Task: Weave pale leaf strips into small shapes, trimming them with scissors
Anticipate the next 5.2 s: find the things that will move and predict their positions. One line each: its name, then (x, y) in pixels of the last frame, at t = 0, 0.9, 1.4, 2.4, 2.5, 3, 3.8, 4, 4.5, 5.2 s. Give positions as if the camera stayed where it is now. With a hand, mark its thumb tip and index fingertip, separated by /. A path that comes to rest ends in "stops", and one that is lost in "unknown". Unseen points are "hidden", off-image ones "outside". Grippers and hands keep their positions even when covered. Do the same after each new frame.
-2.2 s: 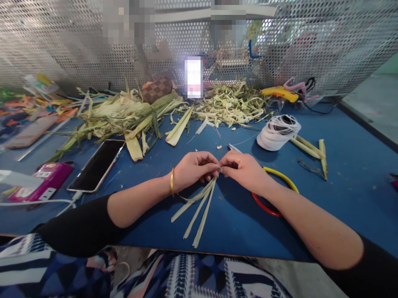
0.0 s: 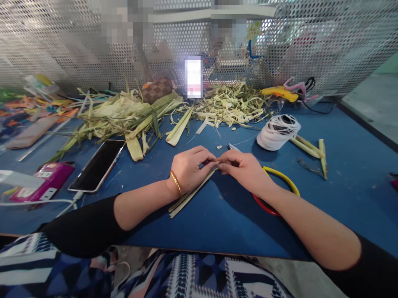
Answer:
bundle of pale leaf strips: (198, 187) (197, 181) (202, 183) (207, 187) (207, 186) (207, 187) (197, 167) (195, 160) (190, 141) (194, 107)
red and yellow scissors: (268, 184) (268, 184) (268, 184) (268, 184) (268, 184) (268, 184) (268, 184) (268, 184) (255, 177) (239, 125)
left hand: (216, 161)/(216, 165) (207, 158)/(205, 163) (214, 151)/(209, 158) (214, 154)/(210, 160) (215, 154)/(209, 159) (222, 153)/(215, 154) (224, 150)/(216, 156) (220, 144)/(206, 152) (217, 131)/(212, 134) (208, 97)/(204, 103)
right hand: (218, 165)/(215, 167) (224, 165)/(225, 173) (219, 164)/(220, 170) (220, 157)/(222, 166) (219, 158)/(220, 161) (218, 160)/(221, 166) (222, 163)/(216, 168) (223, 174)/(214, 174) (274, 189)/(262, 168) (243, 105)/(228, 119)

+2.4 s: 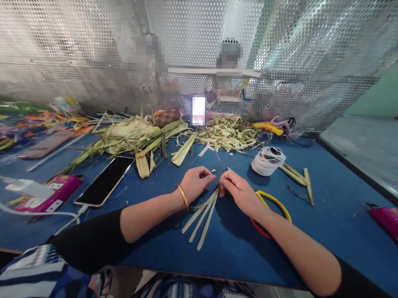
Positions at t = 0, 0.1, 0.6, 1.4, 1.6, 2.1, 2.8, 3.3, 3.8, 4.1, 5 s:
bundle of pale leaf strips: (208, 206) (209, 205) (209, 206) (202, 186) (200, 180) (197, 163) (199, 134) (200, 137) (203, 138) (205, 138) (206, 140)
red and yellow scissors: (264, 209) (264, 209) (264, 209) (264, 209) (264, 209) (252, 199) (237, 153) (241, 162) stops
left hand: (216, 176)/(212, 181) (216, 176)/(211, 180) (223, 175)/(217, 176) (226, 173)/(218, 178) (222, 168)/(210, 173) (219, 156)/(215, 159) (212, 128)/(208, 132) (213, 134)/(211, 136) (214, 136)/(213, 139) (215, 137)/(214, 141) (217, 138)/(216, 143)
right hand: (221, 179)/(222, 186) (220, 179)/(221, 183) (219, 181)/(222, 187) (223, 184)/(218, 188) (224, 194)/(216, 194) (270, 213)/(258, 191) (240, 138)/(228, 147) (241, 145)/(224, 156) stops

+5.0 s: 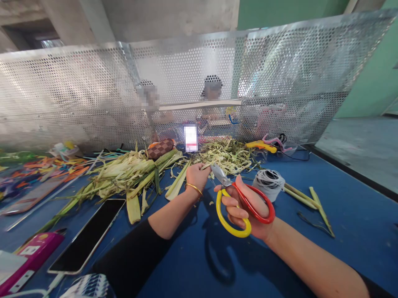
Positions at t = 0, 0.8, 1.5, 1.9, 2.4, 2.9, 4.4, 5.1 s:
bundle of pale leaf strips: (201, 171) (195, 180) (199, 236) (236, 195) (221, 201) (216, 195) (221, 212) (211, 224)
red and yellow scissors: (237, 197) (242, 233) (247, 267) stops
left hand: (212, 167)/(211, 171) (206, 161)/(201, 164) (205, 200)/(214, 199) (205, 205)/(219, 215) (222, 221)/(241, 232) (223, 225)/(233, 220) (236, 226)/(239, 236) (212, 201)/(218, 210)

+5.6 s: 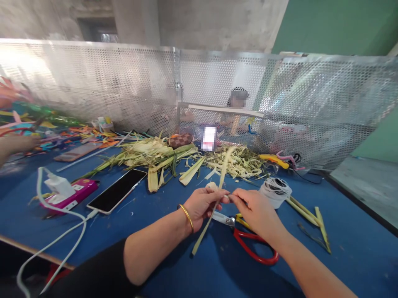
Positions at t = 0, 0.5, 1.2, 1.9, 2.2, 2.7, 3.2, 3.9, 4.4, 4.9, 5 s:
bundle of pale leaf strips: (217, 195) (225, 205) (223, 206) (215, 195) (210, 192) (218, 199) (229, 198) (222, 193) (229, 200) stops
left hand: (226, 189)/(229, 194) (235, 204)/(238, 211) (236, 210)/(238, 219) (219, 186)/(225, 190) (214, 183)/(221, 185) (230, 192)/(233, 197) (237, 195)/(234, 207) (225, 187)/(225, 194) (239, 202)/(233, 211) (235, 201)/(226, 197) (234, 199)/(228, 196)
right hand: (230, 196)/(234, 207) (229, 193)/(229, 202) (227, 196)/(229, 202) (224, 217)/(218, 219) (222, 209)/(220, 213) (219, 218)/(210, 217) (231, 191)/(235, 203) (233, 199)/(227, 196) (232, 195)/(229, 198) (229, 194)/(232, 204) (229, 193)/(233, 204)

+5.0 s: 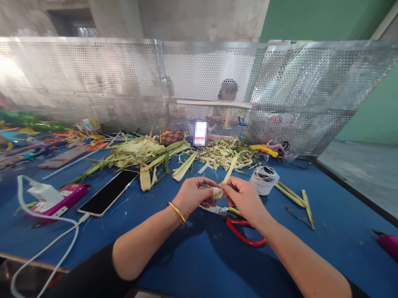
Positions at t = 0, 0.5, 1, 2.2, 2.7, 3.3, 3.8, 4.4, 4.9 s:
left hand: (224, 190)/(218, 188) (224, 191)/(224, 182) (229, 193)/(226, 187) (216, 184)/(213, 183) (217, 186)/(217, 184) (220, 189)/(219, 186) (220, 190)/(220, 188) (219, 194)/(222, 190) (219, 194)/(221, 192)
right hand: (219, 185)/(224, 195) (223, 181)/(228, 193) (223, 183)/(226, 192) (220, 191)/(225, 203) (220, 197)/(229, 208) (220, 197)/(228, 208) (223, 197)/(228, 208) (220, 192)/(229, 206) (222, 191)/(228, 204)

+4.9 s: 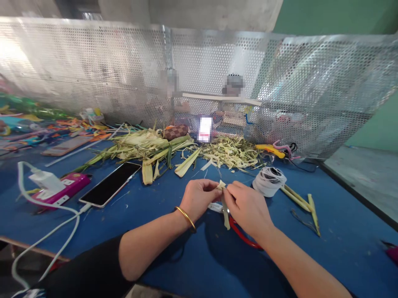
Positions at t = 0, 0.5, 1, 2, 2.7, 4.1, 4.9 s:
left hand: (223, 192)/(225, 190) (224, 190)/(226, 189) (224, 191)/(226, 188) (223, 189)/(221, 189) (218, 182)/(215, 183) (226, 189)/(223, 189) (226, 195)/(226, 194)
right hand: (226, 190)/(231, 204) (222, 187)/(229, 197) (223, 186)/(225, 186) (234, 188)/(230, 191) (230, 189)/(223, 189) (225, 187)/(231, 198) (226, 188)/(223, 185)

